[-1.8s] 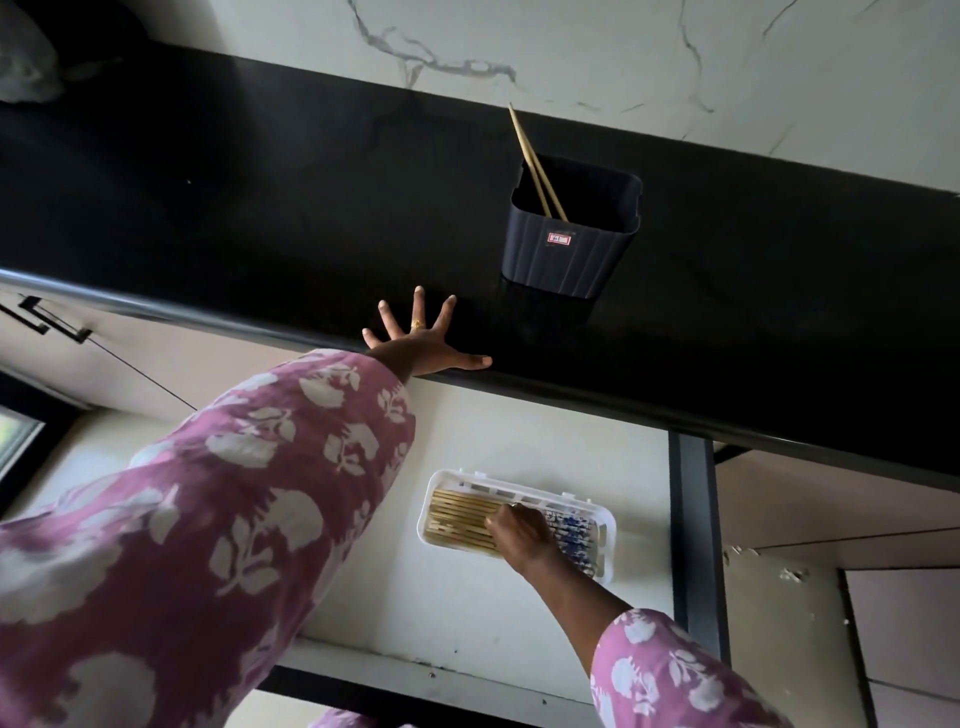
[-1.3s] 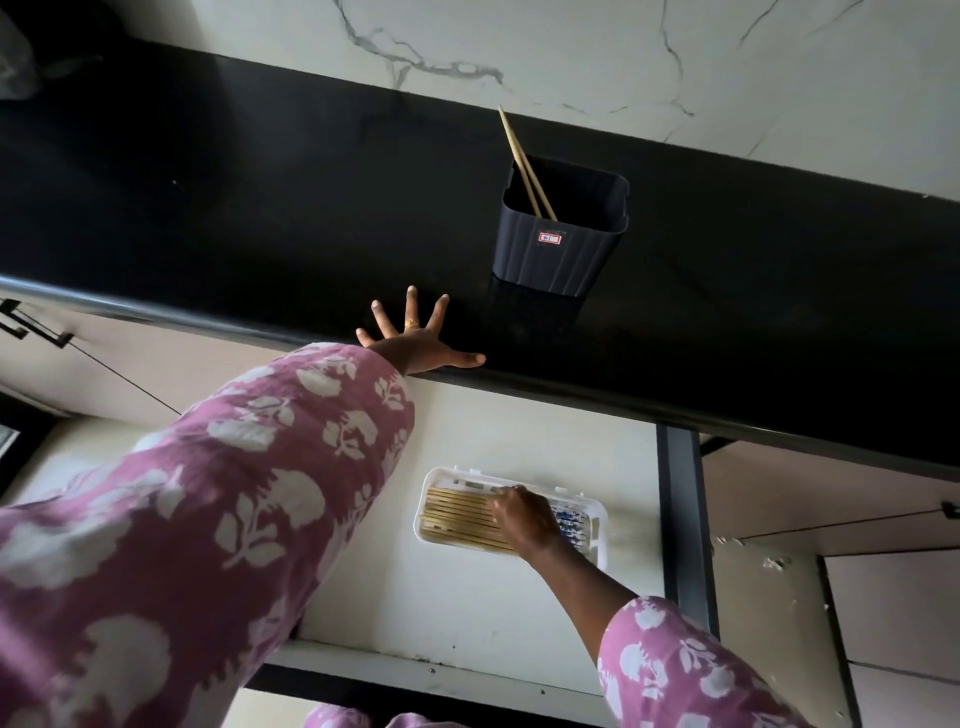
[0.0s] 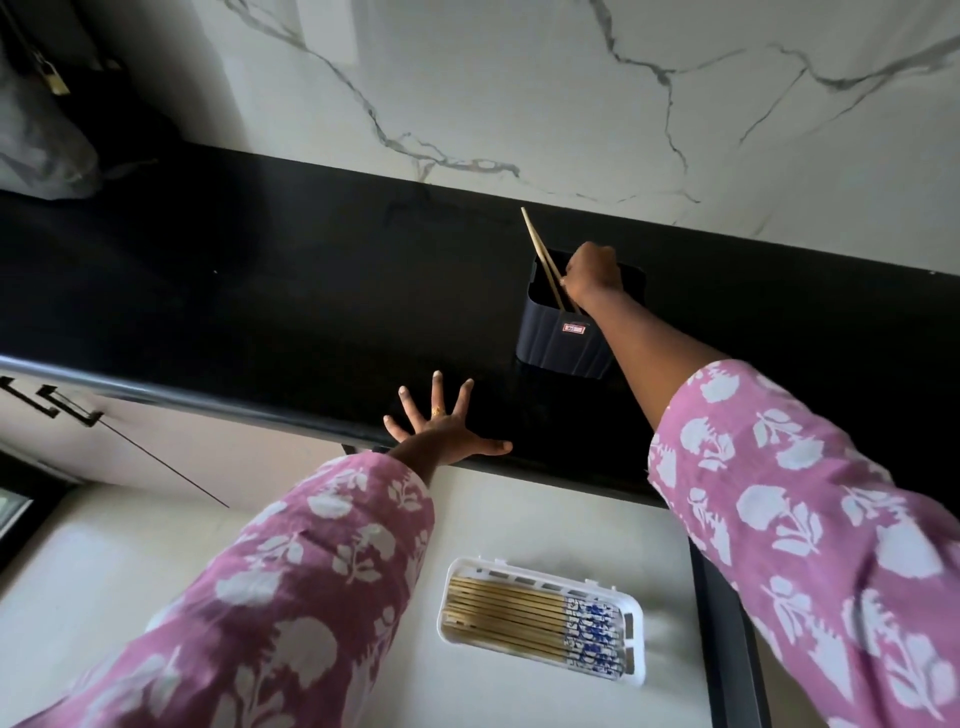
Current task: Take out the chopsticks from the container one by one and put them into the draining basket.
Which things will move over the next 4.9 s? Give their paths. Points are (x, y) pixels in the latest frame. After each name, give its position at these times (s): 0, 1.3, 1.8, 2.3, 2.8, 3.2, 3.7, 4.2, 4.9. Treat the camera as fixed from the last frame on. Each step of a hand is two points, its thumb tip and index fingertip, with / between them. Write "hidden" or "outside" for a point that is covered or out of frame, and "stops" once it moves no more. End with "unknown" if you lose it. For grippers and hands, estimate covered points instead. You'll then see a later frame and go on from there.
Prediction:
wooden chopstick with blue patterned end: (550, 278) (635, 281) (535, 531) (522, 612) hidden hidden hidden hidden hidden
wooden chopstick with blue patterned end: (559, 278) (559, 278) (559, 278) (559, 278) (559, 278) (559, 278) (559, 278) (557, 277) (602, 222)
right hand: (572, 268)/(576, 264) (613, 295)/(625, 280) (531, 544)/(529, 523) (521, 608)/(525, 630) (525, 612)/(520, 639) (557, 469)/(550, 473) (579, 275)/(576, 273) (582, 272)/(583, 268) (595, 229)/(600, 226)

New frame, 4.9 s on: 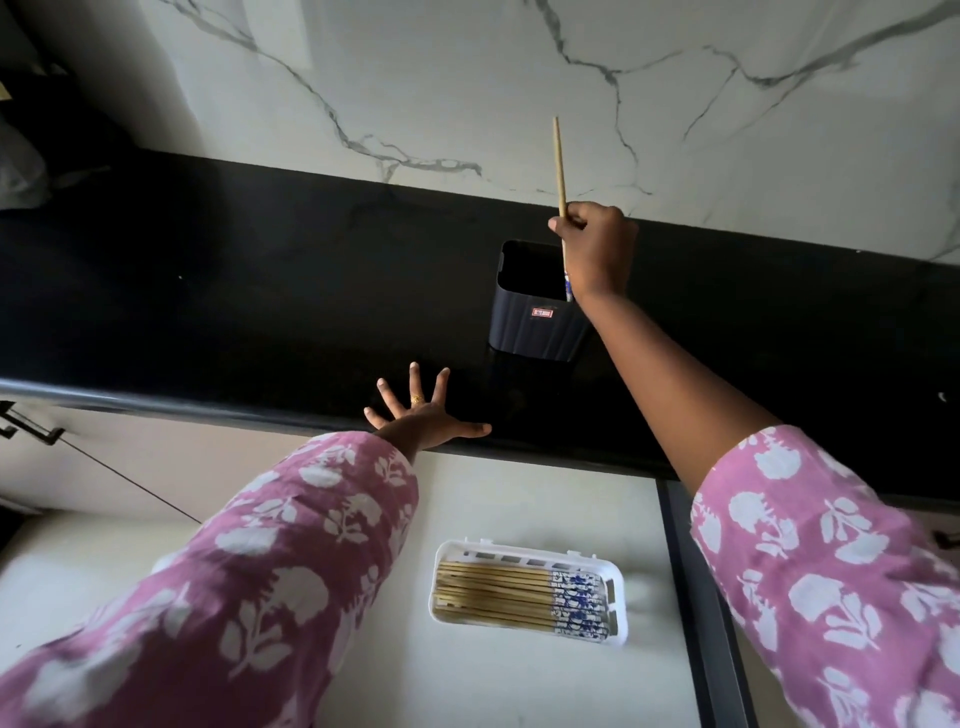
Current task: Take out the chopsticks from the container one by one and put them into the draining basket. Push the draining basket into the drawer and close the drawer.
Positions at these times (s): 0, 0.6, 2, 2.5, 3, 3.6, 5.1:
wooden chopstick with blue patterned end: (562, 210) (513, 436) hidden hidden hidden hidden hidden
white plastic draining basket: (528, 593) (528, 593) (539, 609) (560, 648) (586, 708) outside outside
kitchen drawer with black handle: (513, 608) (513, 608) (513, 608) (513, 608) (513, 608) (513, 608) (522, 576)
left hand: (493, 431)/(447, 373) (496, 430)/(446, 377) (473, 430)/(434, 379) (443, 608)/(432, 568) (437, 616)/(417, 583) (408, 663)/(403, 620) (437, 639)/(410, 633)
right hand: (556, 216)/(561, 214) (514, 443)/(509, 435) (590, 618)/(581, 595) (638, 641)/(623, 620) (639, 663)/(627, 637) (656, 673)/(655, 656) (618, 666)/(663, 667)

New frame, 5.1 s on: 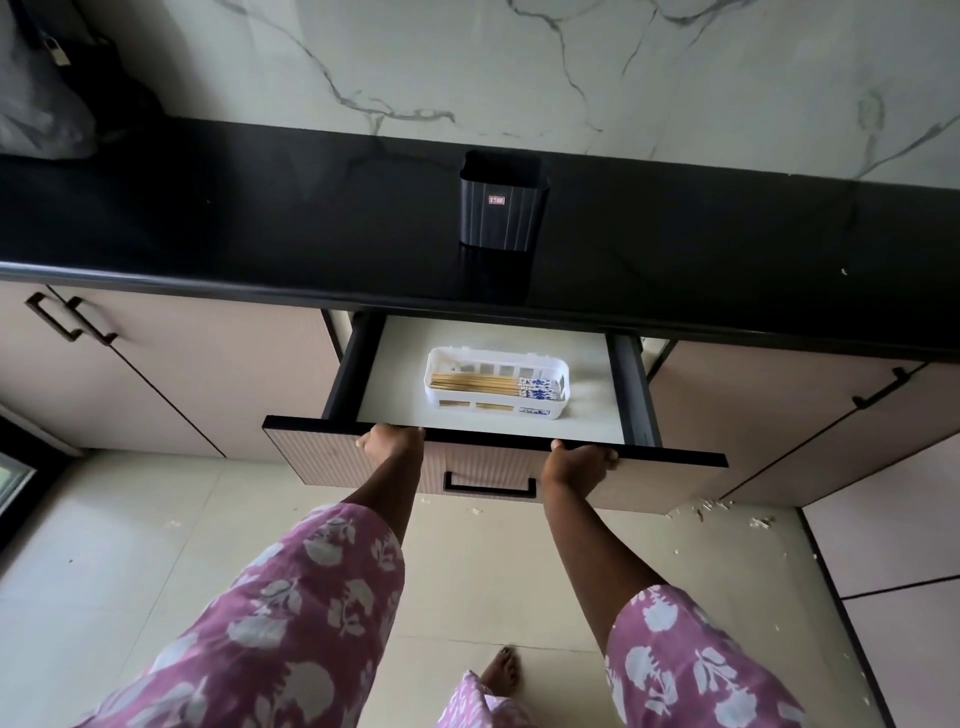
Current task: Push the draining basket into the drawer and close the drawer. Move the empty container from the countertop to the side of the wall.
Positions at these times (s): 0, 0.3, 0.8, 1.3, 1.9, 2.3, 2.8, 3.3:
kitchen drawer with black handle: (492, 420) (495, 393) (495, 378) (496, 361) (495, 352) (495, 352) hidden hidden
dark ribbed plastic container: (502, 201) (502, 201) (502, 201) (502, 201) (502, 201) (503, 196) (519, 195) (524, 191)
left hand: (417, 431)/(398, 436) (425, 387)/(400, 395) (433, 346)/(418, 361) (395, 333)/(392, 326) (433, 186)/(434, 203) (458, 163)/(468, 189) (474, 175)/(480, 194) (511, 60)/(497, 66)
right hand: (556, 443)/(594, 451) (557, 402)/(605, 409) (556, 357)/(597, 361) (579, 339)/(607, 338) (564, 201)/(577, 207) (553, 177)/(563, 186) (574, 185)/(561, 198) (572, 96)/(571, 105)

